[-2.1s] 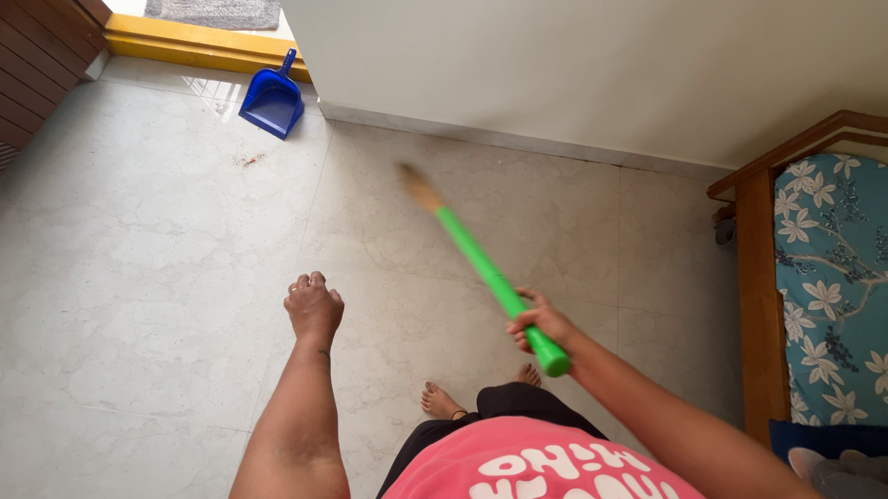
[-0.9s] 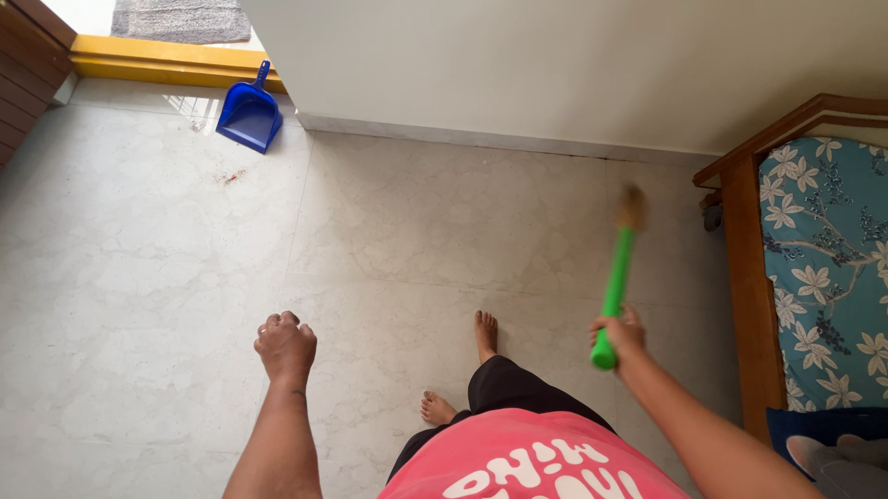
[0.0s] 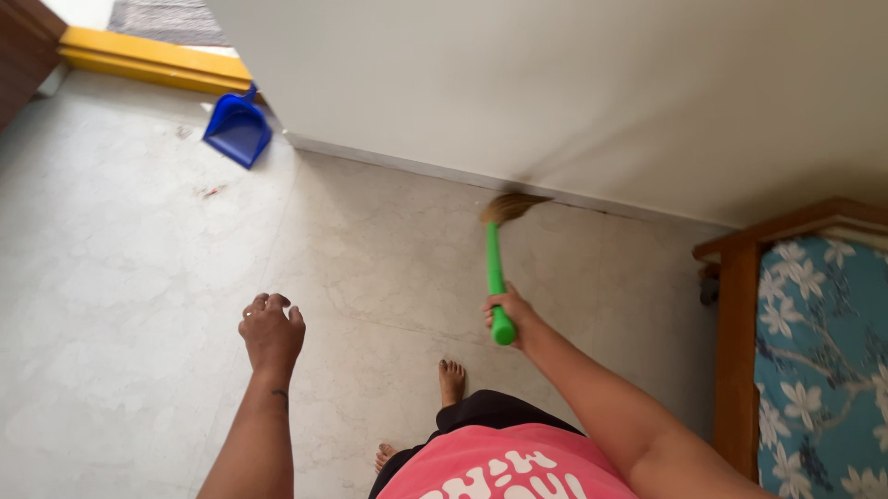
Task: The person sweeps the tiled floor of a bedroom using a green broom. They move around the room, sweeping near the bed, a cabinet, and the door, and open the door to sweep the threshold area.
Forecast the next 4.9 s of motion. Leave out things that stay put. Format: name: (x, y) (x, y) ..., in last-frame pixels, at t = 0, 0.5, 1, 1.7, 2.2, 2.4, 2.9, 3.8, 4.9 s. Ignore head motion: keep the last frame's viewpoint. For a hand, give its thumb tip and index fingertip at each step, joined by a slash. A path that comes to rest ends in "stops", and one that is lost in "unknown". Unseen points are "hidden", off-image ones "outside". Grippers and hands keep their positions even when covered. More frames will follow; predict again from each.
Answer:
green-handled grass broom: (495, 261) (396, 273) (424, 286) (371, 352) outside outside outside outside outside
left hand: (293, 310)/(284, 305) (263, 411)/(258, 413) (264, 490)/(262, 489) outside outside outside outside outside outside
right hand: (487, 306)/(494, 282) (407, 325)/(415, 283) (465, 348)/(460, 302) (469, 395)/(478, 395) outside/(484, 493) outside outside outside outside

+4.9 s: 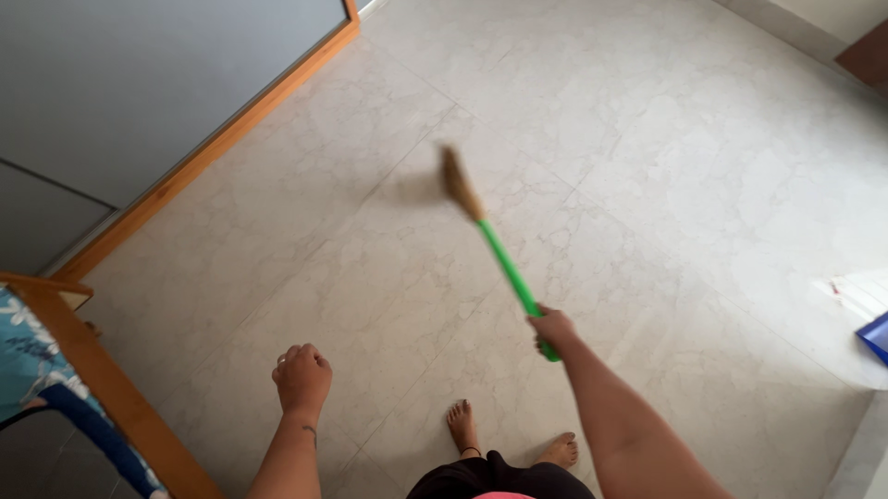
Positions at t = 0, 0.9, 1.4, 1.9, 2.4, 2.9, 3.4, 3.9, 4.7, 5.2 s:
green-handled grass broom: (499, 254) (497, 355) (505, 381) (727, 367) (525, 469) (721, 471) (664, 467) outside (638, 430) (854, 386)
left hand: (319, 359)/(317, 361) (369, 337)/(367, 338) (414, 368)/(410, 367) (423, 387)/(420, 385) (445, 389)/(442, 389) (485, 401)/(479, 402) (491, 398)/(486, 398) (514, 393)/(510, 392) (509, 378)/(503, 380) (503, 303)/(496, 293)
right hand: (529, 318)/(534, 304) (578, 476)/(564, 435) (595, 476)/(575, 447) (699, 444)/(733, 413) outside outside outside outside outside (823, 435)/(852, 432)

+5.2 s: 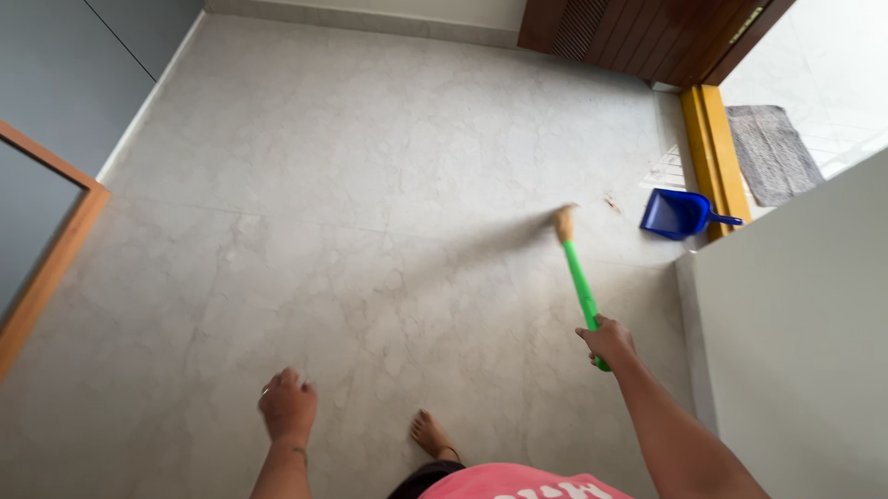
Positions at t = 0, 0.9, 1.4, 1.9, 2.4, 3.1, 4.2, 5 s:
green-handled grass broom: (580, 283) (386, 234) (523, 143) (522, 115) (416, 128) (521, 69) outside outside
left hand: (306, 382)/(296, 376) (330, 207)/(318, 198) (369, 160)/(359, 155) (378, 129)/(371, 125) (377, 85)/(376, 88) (364, 28)/(359, 27) outside outside
right hand: (579, 331)/(599, 315) (481, 242)/(454, 240) (545, 188)/(550, 180) (547, 181)/(551, 166) (496, 151)/(475, 144) (514, 95)/(528, 94) (493, 33)/(494, 30) outside

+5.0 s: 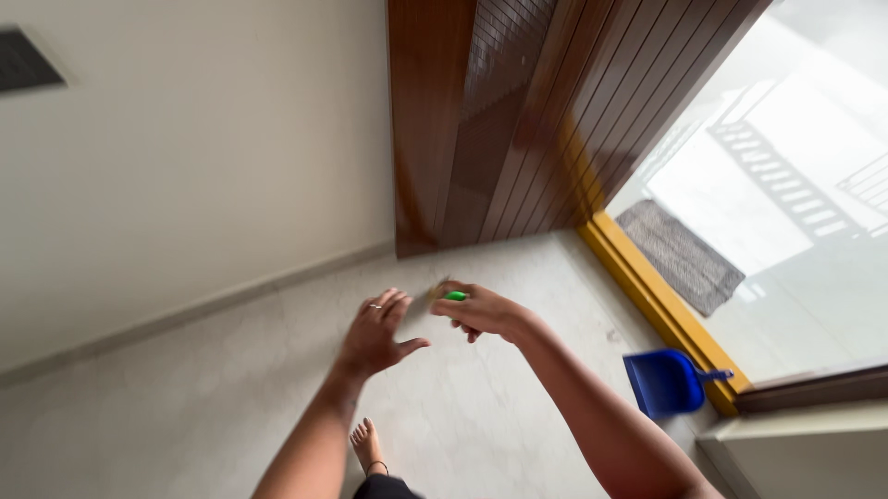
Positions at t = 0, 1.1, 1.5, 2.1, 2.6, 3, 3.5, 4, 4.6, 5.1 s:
green-handled grass broom: (448, 294) (336, 63) (330, 70) (349, 119) (380, 157) (413, 190) (418, 201) (419, 192) (415, 280) (446, 310)
brown wooden door: (534, 118) (553, 21) (558, 27) (538, 95) (624, 131) (672, 159) (661, 153) stops
left hand: (426, 339)/(405, 294) outside outside (392, 19)/(383, 44) (422, 82)/(405, 102) (446, 161)/(428, 163) (446, 175)/(438, 167) (464, 179)/(446, 174) (375, 216)/(371, 208) (372, 212)/(363, 211)
right hand: (429, 310)/(435, 310) outside outside (558, 11)/(559, 18) (706, 52)/(710, 43) (787, 76)/(778, 74) (716, 88)/(707, 89) (458, 190)/(419, 213) (423, 326)/(432, 306) (491, 349)/(489, 339)

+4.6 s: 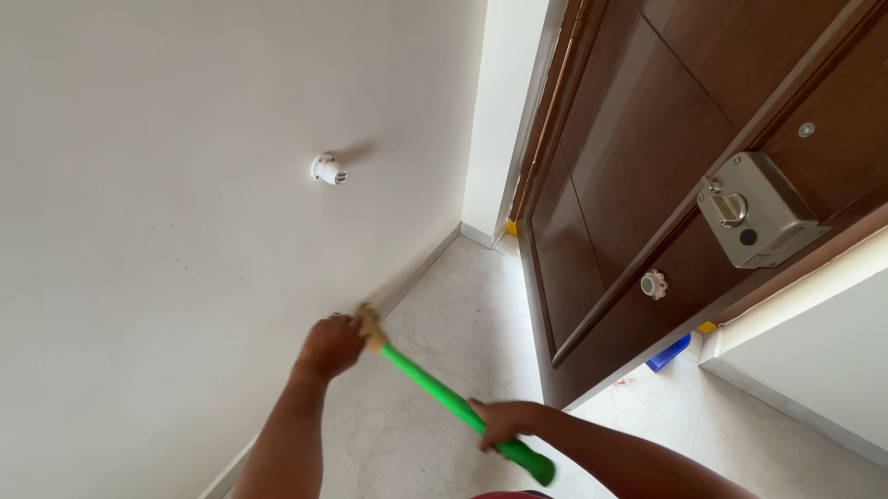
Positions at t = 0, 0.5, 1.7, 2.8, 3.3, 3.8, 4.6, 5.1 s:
green-handled grass broom: (441, 392) (470, 398) (525, 333) (492, 331) (507, 329) (510, 352) (509, 425) (554, 386)
left hand: (365, 340)/(353, 330) (352, 331)/(340, 334) (347, 363)/(342, 372) (370, 350)/(366, 357) (404, 329)/(399, 335) (406, 329)/(401, 333) (385, 358)/(378, 361) (347, 450)/(338, 443)
right hand: (484, 448)/(469, 410) (539, 421)/(531, 410) (531, 401)/(539, 364) (487, 388)/(503, 358) (513, 386)/(522, 356) (518, 424)/(528, 388) outside/(543, 467) (590, 471)/(602, 488)

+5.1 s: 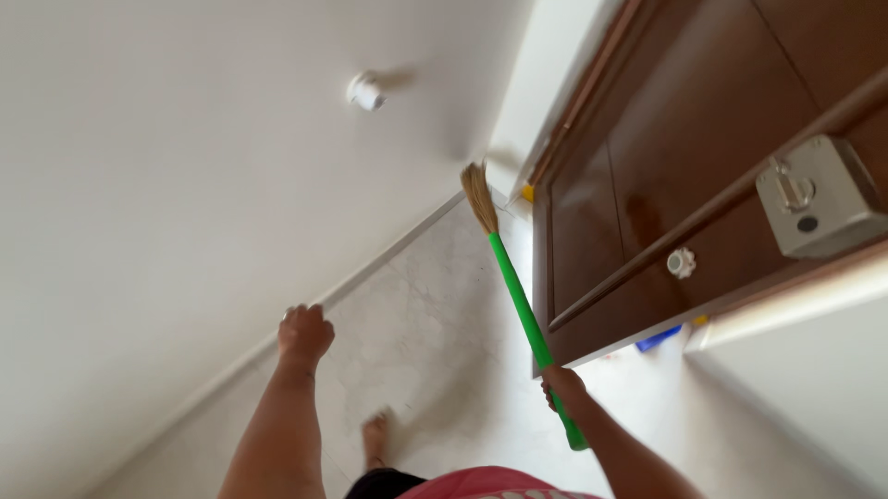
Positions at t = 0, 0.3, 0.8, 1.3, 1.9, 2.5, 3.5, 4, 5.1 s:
green-handled grass broom: (520, 301) (496, 338) (403, 464) outside (327, 436) (432, 361) (466, 210) (490, 163) (514, 160)
left hand: (324, 323)/(317, 317) (327, 377)/(313, 359) outside outside outside outside/(184, 497) (319, 255)/(311, 254) (335, 227)/(330, 229) (354, 197)/(353, 200)
right hand: (536, 373)/(543, 388) (534, 384)/(551, 409) (468, 465)/(491, 463) outside (368, 453)/(380, 454) (454, 412)/(468, 400) (490, 243)/(492, 237) (488, 196)/(492, 196) (502, 195)/(510, 190)

